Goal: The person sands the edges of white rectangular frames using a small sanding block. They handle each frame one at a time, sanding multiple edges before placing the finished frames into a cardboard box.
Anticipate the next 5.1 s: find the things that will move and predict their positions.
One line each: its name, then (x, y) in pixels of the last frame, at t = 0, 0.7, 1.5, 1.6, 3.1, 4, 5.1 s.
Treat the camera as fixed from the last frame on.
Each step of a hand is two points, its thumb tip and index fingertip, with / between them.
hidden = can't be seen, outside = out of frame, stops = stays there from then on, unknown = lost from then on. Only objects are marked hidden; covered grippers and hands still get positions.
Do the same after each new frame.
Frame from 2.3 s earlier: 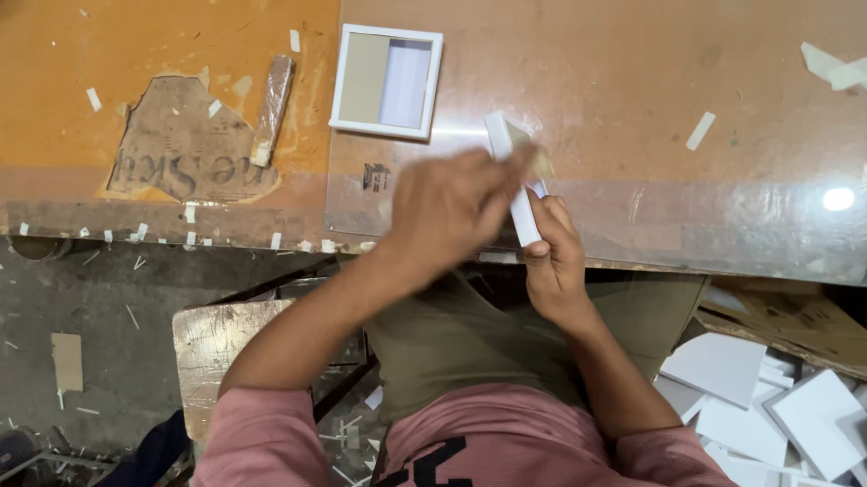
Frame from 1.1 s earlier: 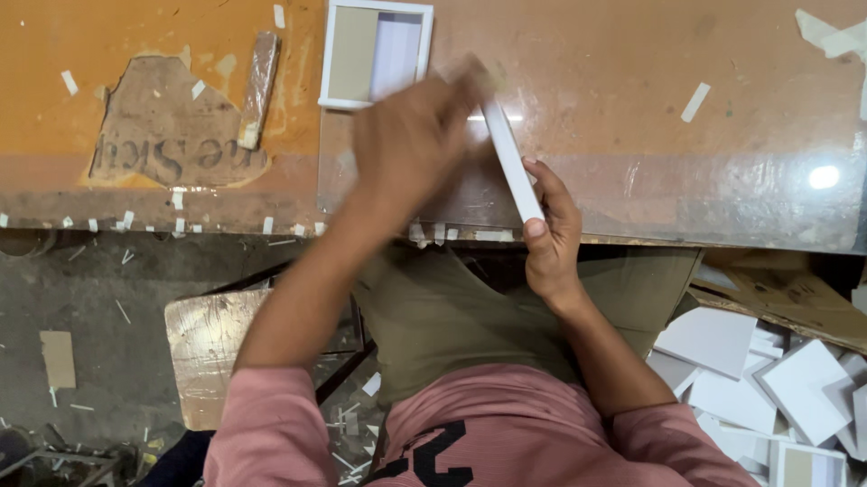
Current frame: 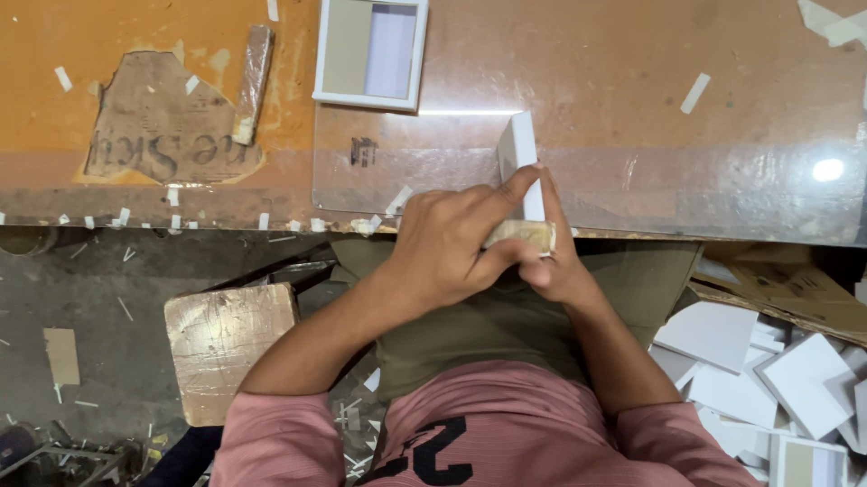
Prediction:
small flat sanding block: (481, 238) (482, 176) (513, 90) (516, 91) (495, 212) (355, 130) (414, 224)
white square box frame: (522, 183) (544, 184) (548, 131) (553, 122) (539, 123) (515, 128) (861, 444)
white square box frame: (371, 51) (371, 51) (371, 51) (371, 51) (371, 51) (371, 51) (510, 172)
left hand: (526, 249)/(525, 183) (544, 176)/(551, 140) (550, 86)/(570, 64) (545, 99)/(569, 78) (510, 214)/(530, 179) (420, 115)/(379, 50) (487, 228)/(469, 204)
right hand: (536, 281)/(538, 165) (586, 267)/(537, 166) (526, 200)/(589, 131) (528, 192)/(599, 143) (531, 188)/(552, 148) (480, 172)/(525, 94) (629, 290)/(711, 213)

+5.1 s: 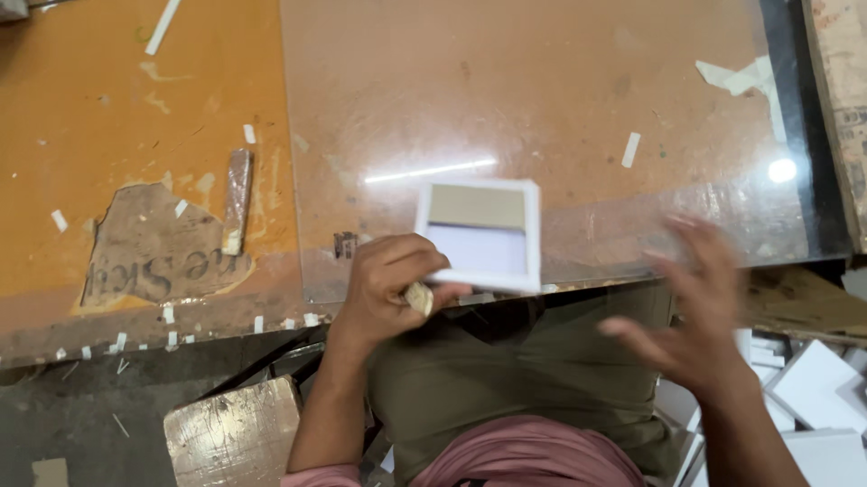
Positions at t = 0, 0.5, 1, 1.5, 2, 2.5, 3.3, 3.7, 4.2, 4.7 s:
small flat sanding block: (400, 295) (338, 234) (369, 222) (389, 242) (415, 258) (345, 175) (379, 237) (415, 274) (407, 239) (439, 313)
white square box frame: (478, 235) (474, 256) (464, 236) (455, 231) (456, 206) (448, 215) (441, 221) (462, 213) (460, 244) (460, 244)
left hand: (465, 288)/(447, 269) (397, 232)/(351, 165) (426, 191)/(434, 158) (447, 220)/(458, 186) (477, 247)/(466, 211) (374, 141)/(387, 105) (441, 245)/(393, 155) (470, 259)/(439, 231) (438, 233)/(431, 192) (475, 293)/(497, 253)
right hand: (603, 325)/(652, 248) (493, 287)/(472, 251) (484, 293)/(469, 235) (491, 289)/(464, 231) (464, 278)/(456, 228) (474, 261)/(460, 217) (466, 275)/(448, 241) (463, 282)/(466, 258) (498, 291)/(472, 239) (473, 295)/(474, 254)

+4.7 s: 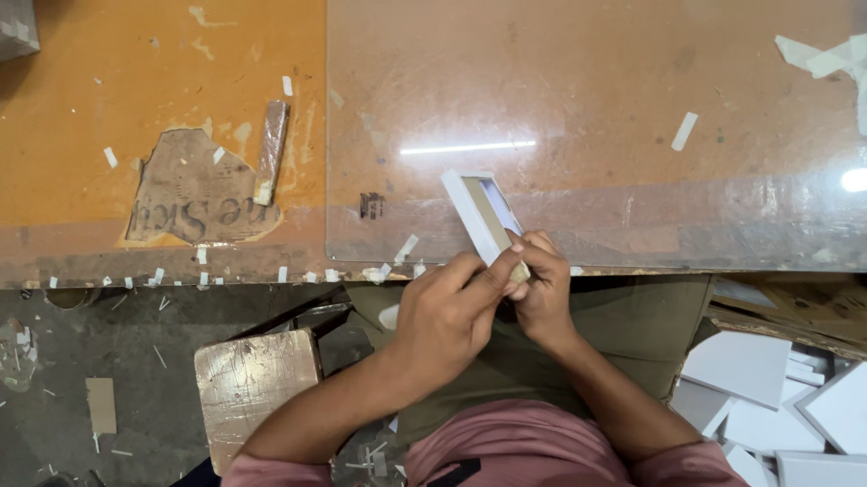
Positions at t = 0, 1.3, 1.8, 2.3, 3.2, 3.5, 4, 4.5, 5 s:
small flat sanding block: (454, 295) (475, 287) (394, 139) (421, 176) (441, 173) (487, 148) (485, 255) (492, 149) (481, 234)
white square box frame: (485, 223) (517, 214) (520, 200) (520, 188) (521, 196) (518, 202) (505, 201) (504, 215) (490, 205)
left hand: (494, 277)/(523, 237) (513, 282)/(534, 257) (406, 145)/(407, 97) (446, 168)/(473, 138) (458, 172)/(463, 147) (517, 148)/(541, 126) (519, 284)/(532, 275) (529, 151)/(542, 137) (502, 237)/(526, 215)
right hand: (493, 279)/(499, 235) (527, 300)/(508, 198) (452, 283)/(478, 190) (457, 255)/(481, 178) (568, 203)/(598, 172) (488, 273)/(599, 194) (497, 252)/(616, 203) (491, 272)/(610, 207) (488, 276)/(601, 194)

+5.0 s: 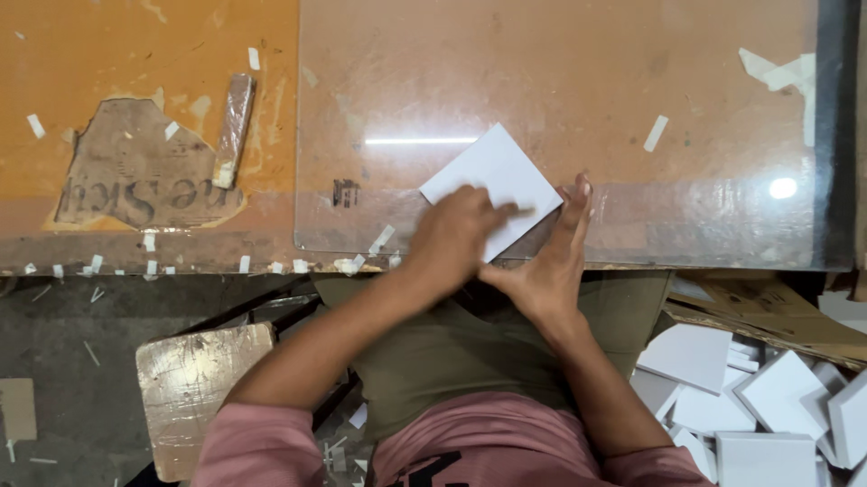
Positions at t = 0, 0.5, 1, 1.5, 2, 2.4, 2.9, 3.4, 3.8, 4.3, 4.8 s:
small flat sanding block: (467, 223) (399, 146) (396, 153) (395, 145) (371, 112) (431, 130) (447, 166) (448, 195) (436, 157) (471, 226) (437, 235)
white square box frame: (490, 192) (762, 337) (723, 417) stops
white square box frame: hidden hidden hidden outside (516, 102) (508, 179) (507, 168) (489, 152) (490, 171) (490, 157) (481, 191)
left hand: (489, 227)/(513, 205) (432, 133)/(432, 113) (427, 136)/(423, 108) (416, 126)/(410, 89) (387, 87)/(375, 62) (472, 109)/(483, 68) (490, 170)/(489, 102) (499, 202)/(491, 157) (465, 138)/(484, 96) (503, 214)/(517, 179) (485, 236)/(476, 164)
right hand: (473, 265)/(592, 185) (708, 382)/(830, 357) (645, 287)/(768, 285) outside (544, 127)/(525, 114) (527, 235)/(513, 186) (532, 231)/(509, 193) (498, 228)/(516, 162) (515, 233)/(498, 168) (525, 243)/(505, 168) (493, 272)/(490, 191)

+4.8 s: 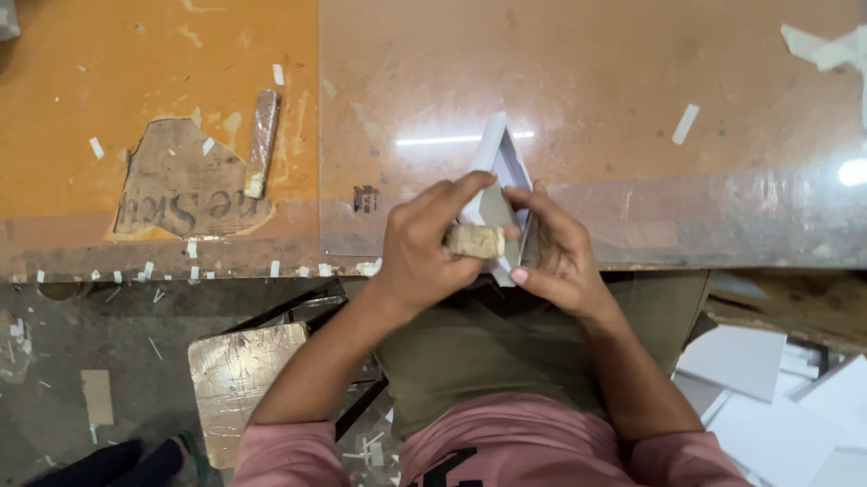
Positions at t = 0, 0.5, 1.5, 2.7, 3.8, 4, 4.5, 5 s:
small flat sanding block: (454, 243) (480, 261) (444, 262) (462, 273) (388, 155) (441, 254) (395, 169) (492, 212)
white square box frame: (499, 198) (517, 200) (523, 168) (490, 194) (468, 192) (470, 199) (507, 196) (521, 193)
left hand: (503, 243)/(491, 171) (521, 260)/(529, 219) (471, 260)/(474, 218) (502, 261)/(505, 217) (431, 138)/(429, 116) (488, 243)/(498, 223) (421, 161)/(418, 135) (510, 227)/(524, 202)
right hand: (514, 279)/(510, 196) (537, 296)/(511, 188) (520, 247)/(534, 196) (539, 240)/(504, 208) (500, 252)/(493, 234) (496, 258)/(495, 235) (543, 237)/(578, 192) (532, 253)/(569, 186)

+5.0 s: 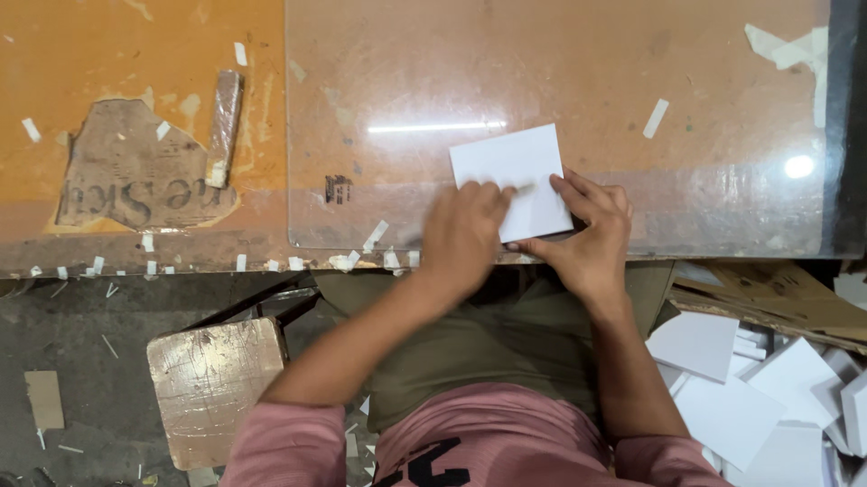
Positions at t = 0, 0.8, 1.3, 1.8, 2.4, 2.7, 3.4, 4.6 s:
small flat sanding block: (477, 203) (501, 206) (384, 199) (371, 197) (360, 205) (356, 205) (421, 222) (336, 129)
white square box frame: (512, 185) (513, 184) (498, 186) (801, 419) hidden hidden (808, 461) (808, 461)
left hand: (495, 218)/(510, 193) (533, 240)/(550, 217) (403, 221)/(423, 210) (396, 213)/(412, 202) (396, 209)/(388, 187) (392, 204)/(383, 186) (440, 211)/(456, 163) (375, 106)/(367, 67)
right hand: (517, 244)/(554, 176) (526, 244)/(560, 168) (516, 240)/(533, 177) (743, 432)/(823, 404) outside unknown

